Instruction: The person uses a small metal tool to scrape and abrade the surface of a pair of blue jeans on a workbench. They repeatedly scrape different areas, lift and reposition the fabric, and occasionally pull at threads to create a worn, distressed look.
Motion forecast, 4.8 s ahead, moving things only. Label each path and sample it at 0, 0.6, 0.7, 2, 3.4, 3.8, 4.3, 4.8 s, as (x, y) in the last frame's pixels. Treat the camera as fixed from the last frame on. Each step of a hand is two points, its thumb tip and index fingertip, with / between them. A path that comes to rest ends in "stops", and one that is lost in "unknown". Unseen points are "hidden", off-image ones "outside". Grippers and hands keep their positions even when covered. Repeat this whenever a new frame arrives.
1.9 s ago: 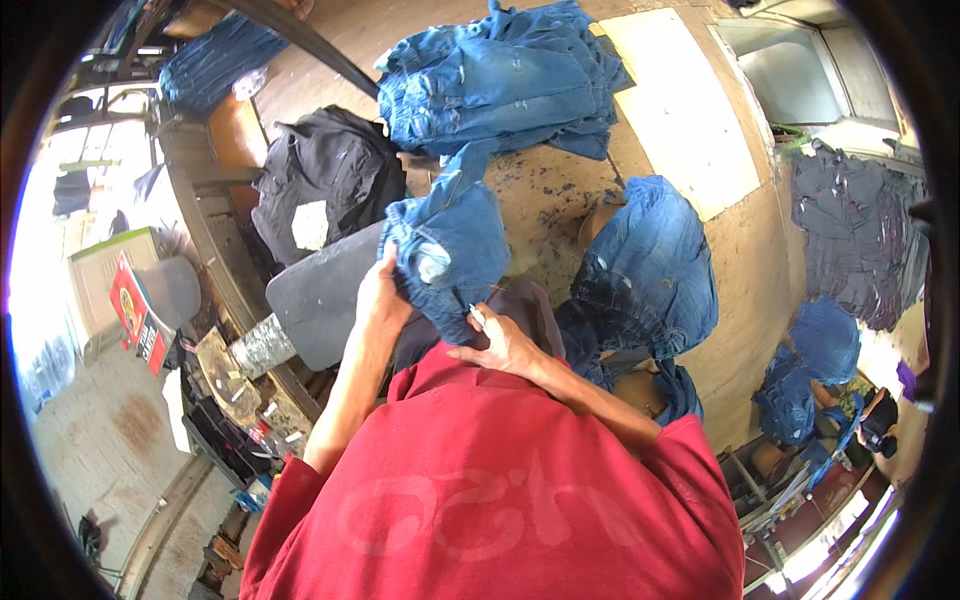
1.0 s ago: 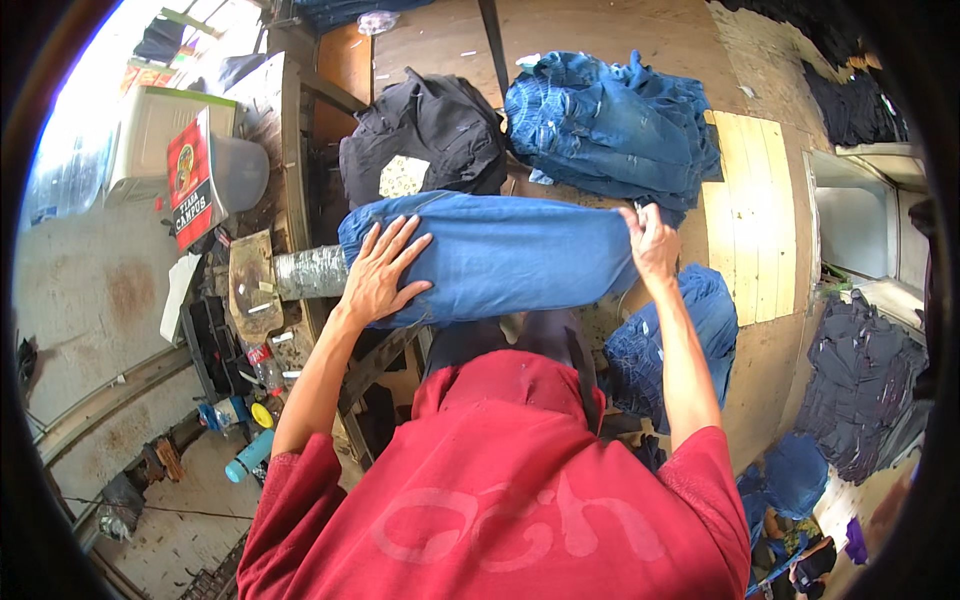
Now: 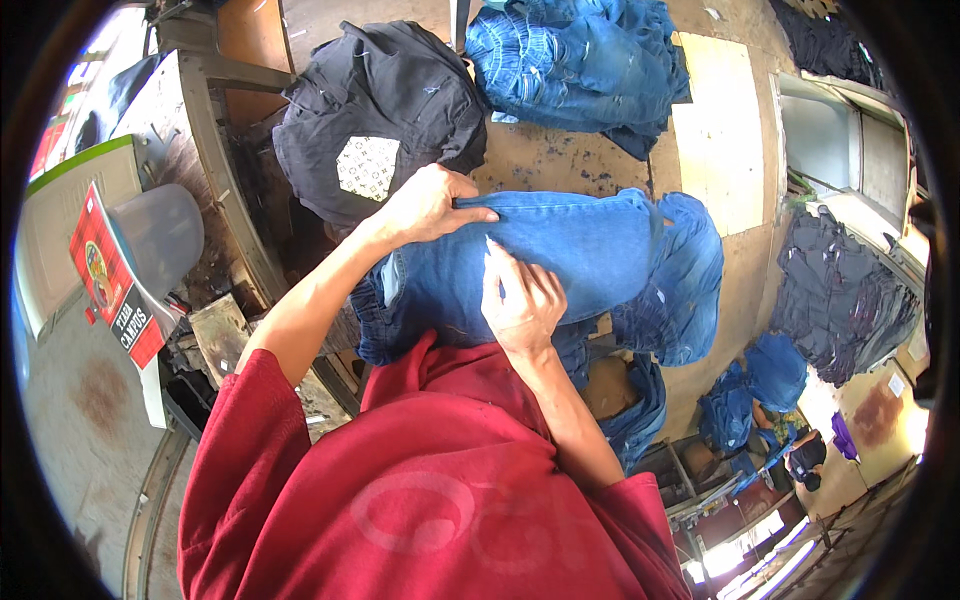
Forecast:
small white-handled blade: (492, 247) (491, 268) (491, 273) (494, 238) (538, 292) (528, 329) (598, 297) (554, 248)
left hand: (492, 222)/(453, 209) (492, 221)/(463, 212) (492, 221)/(463, 212) (491, 217)/(468, 209) (482, 209)/(476, 172) (431, 322)/(427, 252) (563, 249)/(542, 184) (555, 209)/(528, 194)
right hand: (495, 260)/(495, 244) (490, 284)/(493, 264) (491, 288)/(493, 268) (494, 255)/(496, 239) (534, 301)/(541, 294) (539, 336)/(538, 329) (596, 310)/(603, 295) (553, 264)/(556, 247)

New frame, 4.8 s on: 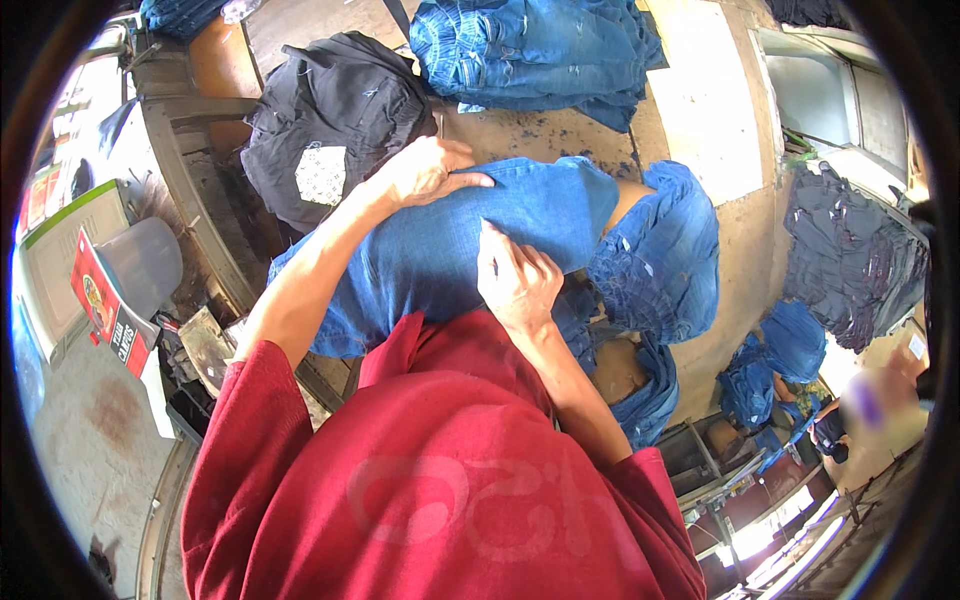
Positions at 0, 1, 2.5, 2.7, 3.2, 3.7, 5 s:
small white-handled blade: (486, 226) (486, 220) (497, 229) (509, 269) (502, 216) (504, 216) hidden
left hand: (486, 186)/(460, 177) (490, 185)/(467, 177) (494, 181)/(464, 176) (494, 182)/(464, 177) (494, 179)/(466, 176) (494, 180)/(467, 177) (297, 281)/(252, 279)
right hand: (488, 243)/(487, 225) (495, 240)/(489, 227) (502, 249)/(498, 236) (510, 280)/(508, 268) (502, 238)/(502, 221) (504, 235)/(505, 217) (583, 211)/(588, 218)

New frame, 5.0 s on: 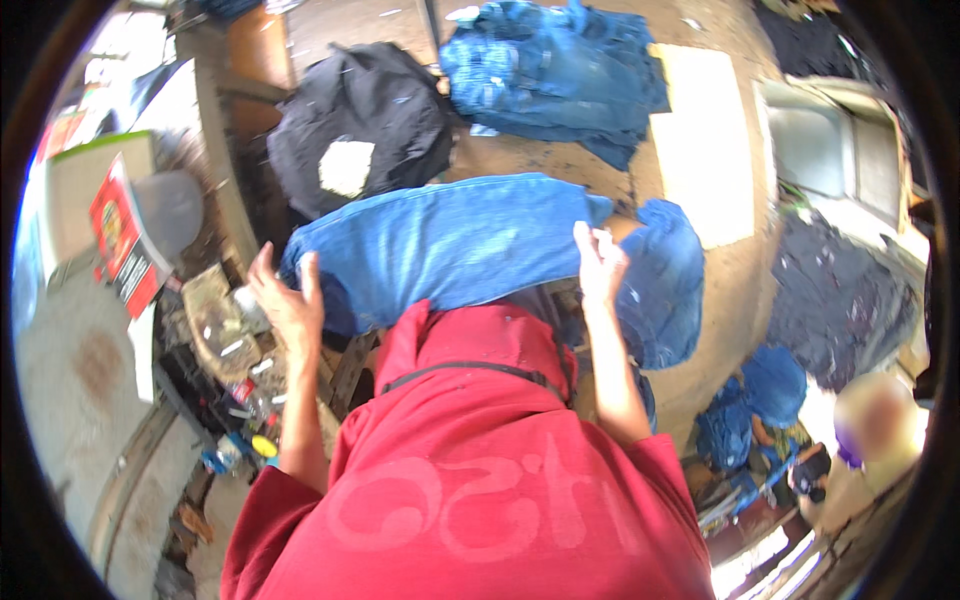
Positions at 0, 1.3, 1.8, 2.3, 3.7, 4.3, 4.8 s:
small white-handled blade: hidden (501, 264) (493, 274) (458, 295) (450, 298) (463, 295) (458, 294)
left hand: (315, 251)/(273, 241) (400, 281)/(418, 275) (408, 285)/(416, 276) (415, 285)/(418, 277) (413, 283)/(414, 265) stops
right hand: (579, 225)/(584, 233) (470, 250)/(481, 277) (468, 262)/(490, 287) (429, 291)/(430, 292) (422, 292)/(424, 293) (435, 293)/(432, 307) (433, 295)/(433, 308)

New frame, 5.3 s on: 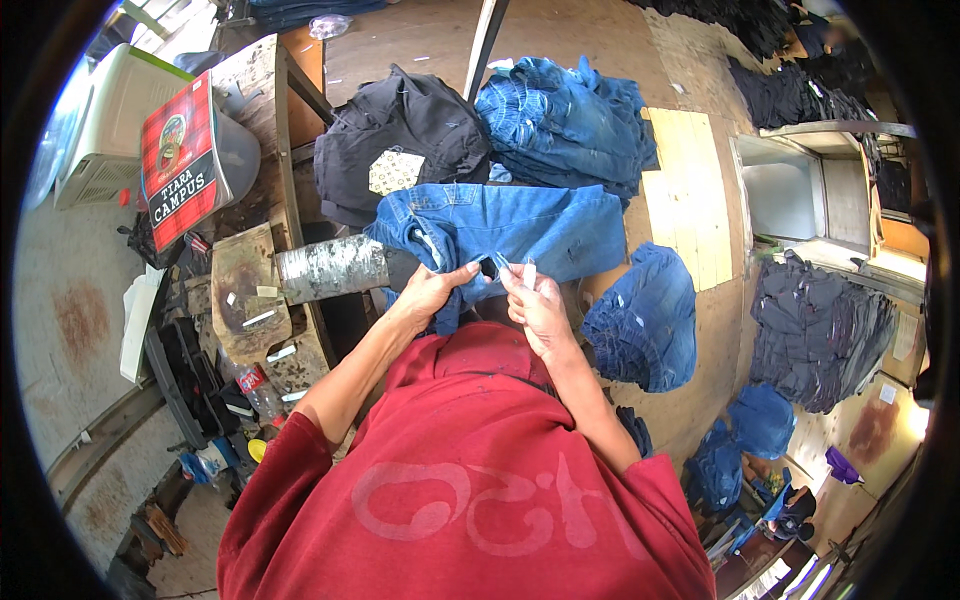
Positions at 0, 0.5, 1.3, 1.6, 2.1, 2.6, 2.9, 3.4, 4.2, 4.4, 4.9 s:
blue denim jeans: (495, 235) (493, 237) (493, 237) (494, 237) (494, 239) (497, 233) (489, 216) (501, 227) (489, 245) stops
small white-handled blade: (528, 276) (528, 280) (521, 275) (534, 269) (535, 242) (313, 275) (273, 274) (355, 281) (552, 300) (547, 295) (574, 234)
flat metal scraper knife: (267, 291) (267, 291) (267, 291) (267, 291) (267, 291) (267, 291) (272, 283) (350, 218) (526, 278) (522, 274) (551, 215)
left hand: (480, 268)/(479, 262) (479, 268)/(469, 254) (478, 269)/(474, 256) (476, 270)/(472, 259) (475, 291)/(473, 261) (477, 268)/(484, 249) (479, 244)/(485, 232) (510, 292)/(508, 273) (467, 303)/(481, 278) (466, 302)/(479, 278) (431, 249)/(436, 239)
right hand: (503, 272)/(496, 281) (499, 277)/(494, 279) (496, 277)/(496, 282) (511, 267)/(506, 272) (500, 244)/(510, 248) (311, 280)/(302, 266) (272, 288)/(273, 266) (367, 225)/(370, 217) (525, 288)/(541, 291) (519, 283)/(536, 287) (551, 223)/(559, 230)

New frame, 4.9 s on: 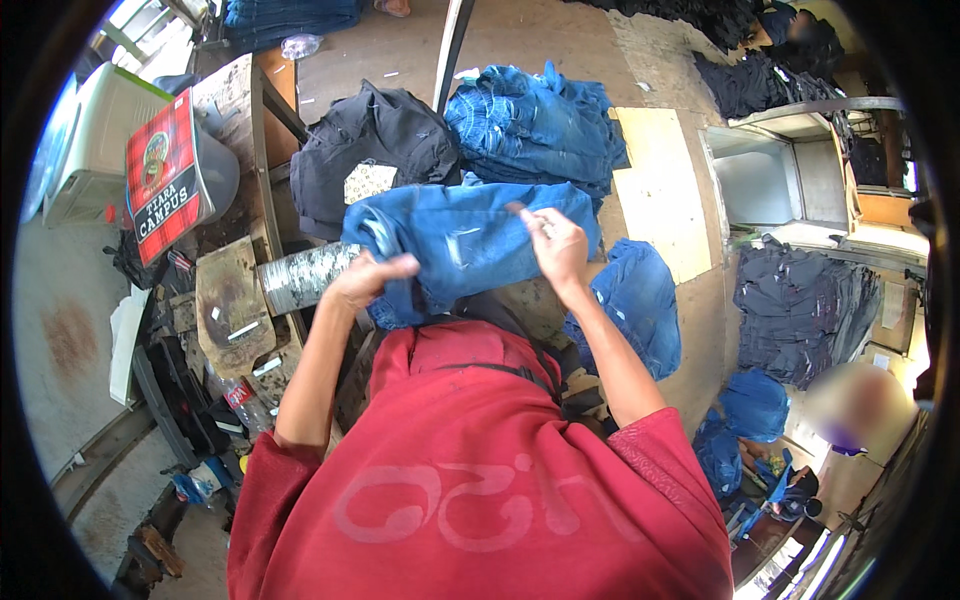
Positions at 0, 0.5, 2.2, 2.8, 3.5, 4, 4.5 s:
blue denim jeans: (465, 243) (472, 242) (511, 232) (527, 235) (515, 231) (524, 233) (522, 228)
small white-handled blade: (545, 228) (563, 219) (563, 221) (591, 276) hidden hidden hidden
flat metal scraper knife: (521, 211) (550, 204) (550, 207) (577, 262) (582, 277) (581, 275) (560, 238)
left hand: (407, 252)/(411, 243) (393, 285)/(375, 277) (519, 267)/(479, 259) (526, 293)/(525, 270) (492, 247)/(466, 230) (511, 226)/(506, 237) (526, 247)/(529, 251)
right hand: (522, 220)/(529, 226) (552, 208)/(543, 219) (553, 212)/(541, 222) (578, 268)/(583, 277) (567, 270)/(580, 286) (564, 273)/(561, 292) (546, 245)/(547, 259)

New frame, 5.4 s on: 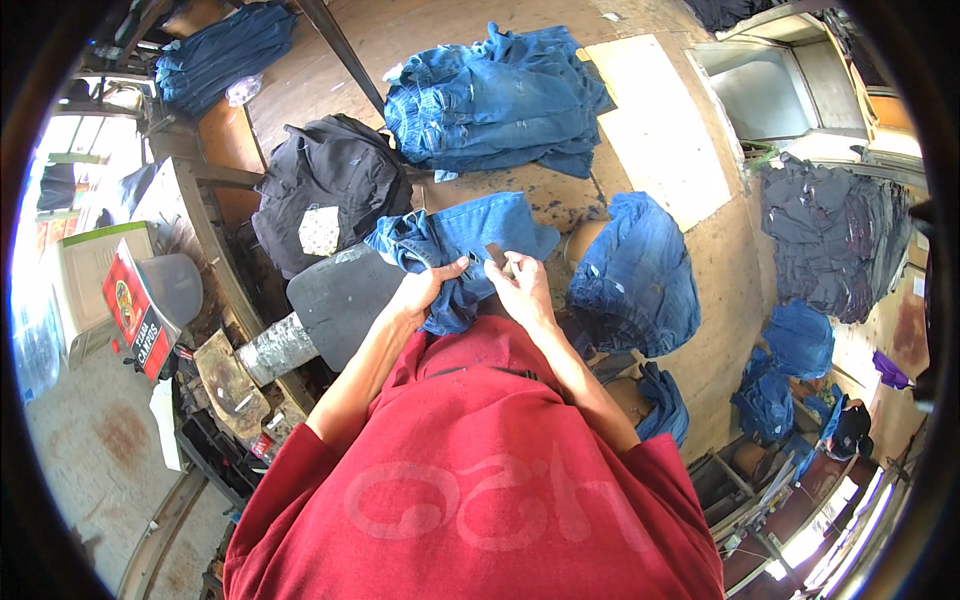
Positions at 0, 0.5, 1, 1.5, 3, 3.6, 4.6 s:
flat metal scraper knife: (498, 256) (493, 252) (503, 231) (490, 261) (487, 250) (499, 242) (482, 246)
left hand: (464, 260)/(469, 264) (469, 259)/(471, 261) (472, 262)/(470, 266) (455, 300)/(464, 271) (463, 271)/(466, 270) stops
right hand: (489, 263)/(498, 271) (503, 248)/(521, 252) (503, 239)/(522, 239) (498, 263)/(512, 268) (481, 268)/(493, 272) (489, 261)/(496, 269) (478, 267)/(489, 276)

